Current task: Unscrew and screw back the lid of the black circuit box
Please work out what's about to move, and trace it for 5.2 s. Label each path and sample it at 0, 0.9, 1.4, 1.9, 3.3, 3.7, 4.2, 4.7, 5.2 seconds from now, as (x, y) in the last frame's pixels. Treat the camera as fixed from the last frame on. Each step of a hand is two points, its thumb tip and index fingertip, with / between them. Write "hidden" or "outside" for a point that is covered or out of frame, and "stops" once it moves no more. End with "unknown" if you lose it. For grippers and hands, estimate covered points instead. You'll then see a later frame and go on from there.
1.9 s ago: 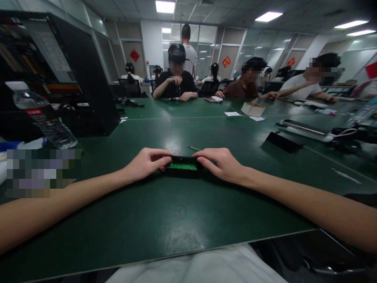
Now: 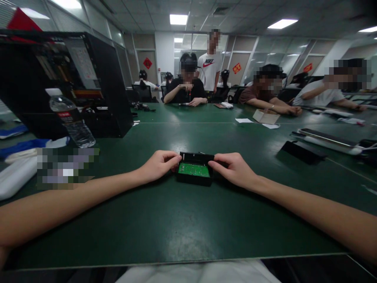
black circuit box base: (194, 174) (194, 174) (242, 152) (331, 172) (337, 179) (342, 178) (343, 179) (340, 180) (343, 184)
black box lid: (196, 158) (190, 158) (188, 151) (193, 157) (337, 168) (343, 167) (344, 168) (341, 169) (347, 175)
left hand: (183, 158)/(179, 168) (184, 161)/(185, 163) (182, 155)/(180, 163) (187, 160)/(182, 170) (193, 183)/(198, 184) (193, 182)/(200, 180) (191, 183)/(199, 182) (192, 185)/(199, 187) (192, 186)/(198, 190)
right hand: (209, 163)/(215, 171) (197, 186)/(191, 164) (246, 161)/(237, 140) (329, 174)/(335, 168) (331, 164)/(323, 160) (311, 155)/(316, 162) (313, 156)/(316, 161) (309, 156)/(318, 163) (324, 150)/(329, 161)

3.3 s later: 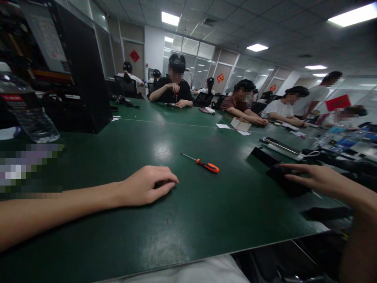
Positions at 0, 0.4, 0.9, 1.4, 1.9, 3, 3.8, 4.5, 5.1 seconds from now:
orange and black screwdriver: (204, 164) (204, 164) (204, 164) (204, 164) (204, 164) (204, 164) (204, 164) (223, 138) (218, 142)
black box lid: (289, 173) (293, 173) (294, 173) (292, 174) (295, 180) stops
black circuit box base: (263, 158) (263, 158) (263, 158) (263, 158) (263, 158) hidden (176, 184) (181, 186) (179, 186)
black box lid: (265, 153) (265, 153) (265, 153) (265, 153) (265, 153) hidden (175, 177) (179, 179) (179, 178)
left hand: (173, 186)/(178, 186) (173, 185)/(180, 183) (171, 186)/(179, 185) (172, 188)/(178, 190) (172, 189)/(177, 193) (171, 193)/(177, 196) (174, 187)/(184, 175) stops
right hand: (284, 168)/(279, 165) (272, 161)/(275, 167) (273, 161)/(274, 166) (270, 161)/(276, 167) (280, 157)/(283, 166) unknown

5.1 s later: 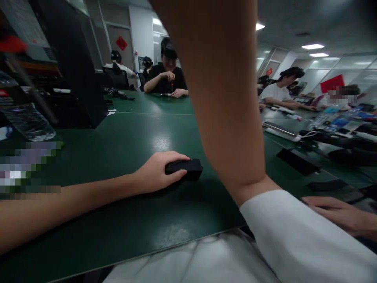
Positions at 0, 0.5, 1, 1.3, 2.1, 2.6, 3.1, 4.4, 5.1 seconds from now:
orange and black screwdriver: (225, 123) (221, 126) (209, 132) (206, 134) (202, 130) (198, 129) (198, 129) (194, 137) (193, 141)

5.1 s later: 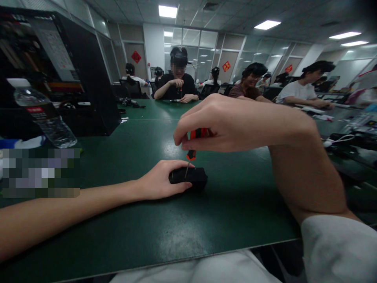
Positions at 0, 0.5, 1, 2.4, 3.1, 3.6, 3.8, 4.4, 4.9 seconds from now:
orange and black screwdriver: (192, 151) (192, 152) (231, 162) (231, 158) (223, 166) (214, 160) (208, 161) (221, 163) (224, 165)
black circuit box base: (190, 182) (184, 179) (184, 182) stops
left hand: (191, 186)/(194, 170) (184, 178)/(190, 168) (191, 183)/(188, 171) (191, 183)/(189, 171) (189, 183)/(187, 172) (189, 182)/(187, 172) (189, 182)/(186, 172) (191, 188)/(187, 174) (191, 186)/(189, 174)
right hand: (187, 148)/(183, 151) (198, 152)/(193, 161) (229, 166)/(228, 166) (225, 163)/(226, 163) (219, 165)/(236, 156) (207, 151)/(216, 158) (203, 150)/(208, 158) (213, 159)/(235, 155) (218, 170)/(233, 163)

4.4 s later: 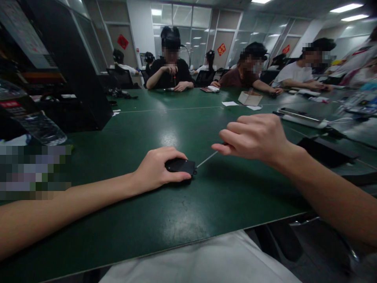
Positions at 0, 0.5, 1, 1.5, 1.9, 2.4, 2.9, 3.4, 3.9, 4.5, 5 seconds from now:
orange and black screwdriver: (220, 149) (223, 151) (205, 157) hidden hidden hidden hidden (190, 145) (190, 145) (190, 145) hidden
black circuit box base: (181, 175) (183, 174) (182, 174) (186, 173) (185, 172) (185, 172) (184, 171) (184, 171) (184, 169) (183, 164) (183, 164)
black box lid: (180, 166) (182, 166) (182, 164) (185, 165) (184, 165) (183, 164) (183, 163) (181, 159) (183, 154) (184, 150) (183, 148)
left hand: (190, 177)/(186, 163) (191, 175)/(187, 163) (190, 174)/(190, 161) (191, 176)/(191, 160) (189, 173)/(191, 158) (187, 173)/(193, 157) (187, 167)/(191, 158) (186, 163)/(188, 156) (186, 165)/(183, 137) (187, 170)/(186, 147) (186, 168)/(184, 141)
right hand: (211, 146)/(234, 141) (218, 157)/(232, 149) (198, 168)/(201, 160) (201, 156)/(193, 154) (201, 155)/(195, 153) (200, 163)/(187, 158) (200, 161)/(189, 156) (200, 155)/(192, 150) (199, 157)/(194, 158) (198, 153)/(197, 153) (196, 152)/(194, 151)

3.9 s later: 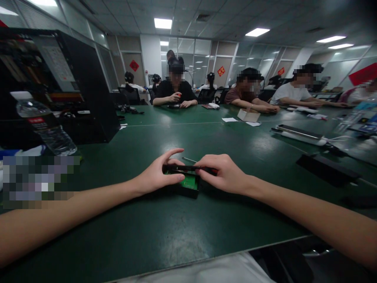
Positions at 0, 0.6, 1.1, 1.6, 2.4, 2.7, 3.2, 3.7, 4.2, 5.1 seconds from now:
black circuit box base: (184, 183) (183, 178) (184, 177) (184, 177) (183, 178) (183, 178) (183, 178) (183, 178) (183, 178) (197, 168)
black box lid: (184, 168) (185, 164) (184, 162) (184, 161) (184, 160) (184, 160) (184, 161) (183, 161) (183, 161) (171, 149)
left hand: (186, 179)/(185, 151) (187, 184)/(187, 161) (187, 182)/(185, 156) (187, 183)/(184, 152) (181, 159)/(183, 158) (177, 154)/(182, 160) (176, 154)/(180, 163) (177, 155)/(176, 170) (183, 169)/(185, 166) (170, 146)/(171, 154)
right hand: (199, 172)/(194, 172) (198, 167)/(197, 168) (196, 166)/(195, 165) (197, 166)/(195, 166) (198, 166)/(189, 153) (198, 165)/(190, 151) (199, 166)/(190, 154) (200, 168)/(190, 157) (199, 168)/(190, 156) (201, 171)/(190, 144)

